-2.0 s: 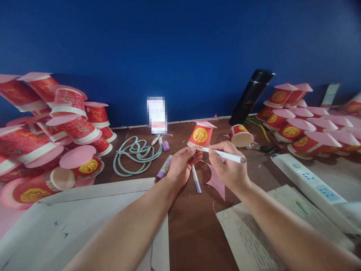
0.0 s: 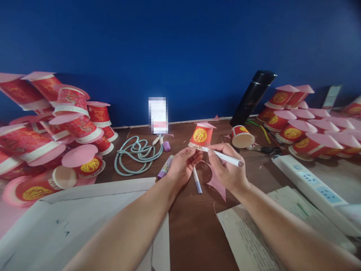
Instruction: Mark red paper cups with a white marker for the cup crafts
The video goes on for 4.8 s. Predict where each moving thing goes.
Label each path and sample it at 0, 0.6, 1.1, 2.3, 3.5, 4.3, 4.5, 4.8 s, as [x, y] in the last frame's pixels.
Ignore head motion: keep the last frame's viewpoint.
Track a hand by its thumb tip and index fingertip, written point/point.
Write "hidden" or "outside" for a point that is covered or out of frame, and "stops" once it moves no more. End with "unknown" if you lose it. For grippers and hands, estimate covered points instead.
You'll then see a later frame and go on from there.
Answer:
left hand: [196, 149]/[196, 149] [196, 148]/[195, 149] [196, 148]/[194, 148] [195, 148]/[196, 149] [196, 150]/[196, 151] [197, 146]/[198, 144] [202, 148]/[204, 147] [207, 153]/[211, 153]

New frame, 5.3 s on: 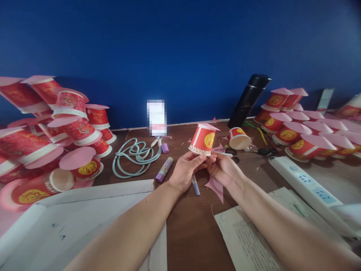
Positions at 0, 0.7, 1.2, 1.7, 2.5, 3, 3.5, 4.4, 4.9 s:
red paper cup with pink roof: [204, 139] [204, 139] [206, 138] [206, 138] [196, 140] [203, 143] [202, 141] [198, 141] [197, 141]
left hand: [205, 155]/[208, 154] [200, 153]/[202, 153] [199, 152]/[203, 152] [202, 154]/[204, 153] [189, 145]/[196, 144] [192, 147]/[198, 146] [190, 146]/[196, 146] [189, 146]/[194, 146] [187, 144]/[192, 144]

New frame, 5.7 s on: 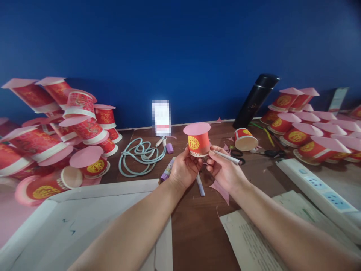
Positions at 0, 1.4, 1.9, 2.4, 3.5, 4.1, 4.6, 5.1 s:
red paper cup with pink roof: [198, 140] [205, 150] [210, 145] [209, 146] [200, 142] [209, 143] [215, 147] [214, 146]
left hand: [190, 146]/[194, 147] [193, 147]/[199, 153] [212, 157]/[212, 156] [215, 158]/[214, 157] [206, 150]/[211, 149] [212, 156]/[215, 156] [217, 161]/[220, 160] [215, 159]/[216, 158]
right hand: [211, 153]/[213, 147] [208, 154]/[212, 156] [210, 154]/[214, 155] [210, 153]/[213, 156] [208, 153]/[211, 152] [207, 155]/[212, 153] [207, 158]/[209, 152] [206, 157]/[212, 156]

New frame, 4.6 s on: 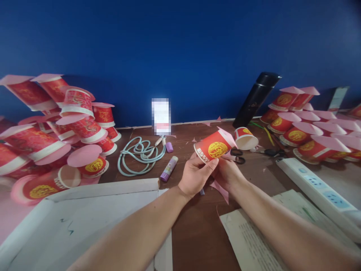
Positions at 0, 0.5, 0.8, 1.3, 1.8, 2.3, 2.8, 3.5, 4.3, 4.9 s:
red paper cup with pink roof: [215, 146] [214, 145] [205, 141] [200, 141] [196, 141] [203, 140] [208, 140] [208, 139] [199, 141] [199, 143]
white marker: [228, 157] [228, 157] [224, 156] [220, 156] [220, 156] [229, 150] [226, 153] [226, 147] [229, 156] [226, 161]
left hand: [217, 160]/[220, 159] [215, 158]/[216, 158] [204, 150]/[207, 155] [196, 146]/[199, 151] [196, 147]/[196, 149] [209, 153]/[209, 154] [206, 159]/[211, 151] [213, 163]/[213, 152] [193, 147]/[194, 149] [190, 147]/[192, 147]
right hand: [207, 157]/[209, 151] [206, 156]/[212, 155] [205, 156]/[209, 155] [204, 157]/[205, 155] [207, 154]/[208, 151] [215, 149]/[224, 139] [215, 148]/[210, 147] [219, 145]/[208, 144] [220, 149]/[216, 142] [214, 157]/[212, 148]

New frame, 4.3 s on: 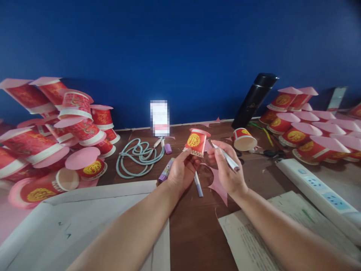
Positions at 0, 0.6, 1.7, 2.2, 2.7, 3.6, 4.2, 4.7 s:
white marker: [227, 157] [224, 162] [225, 161] [225, 163] [227, 162] [225, 163] stops
left hand: [192, 149]/[193, 150] [189, 148]/[190, 149] [189, 146]/[191, 147] [194, 148]/[194, 147] [197, 149]/[198, 146] stops
right hand: [218, 151]/[214, 143] [212, 159]/[209, 150] [211, 160]/[211, 150] [211, 160]/[211, 151] [211, 159]/[211, 151] [211, 159]/[210, 151] [210, 159]/[210, 152] [209, 160]/[208, 154]

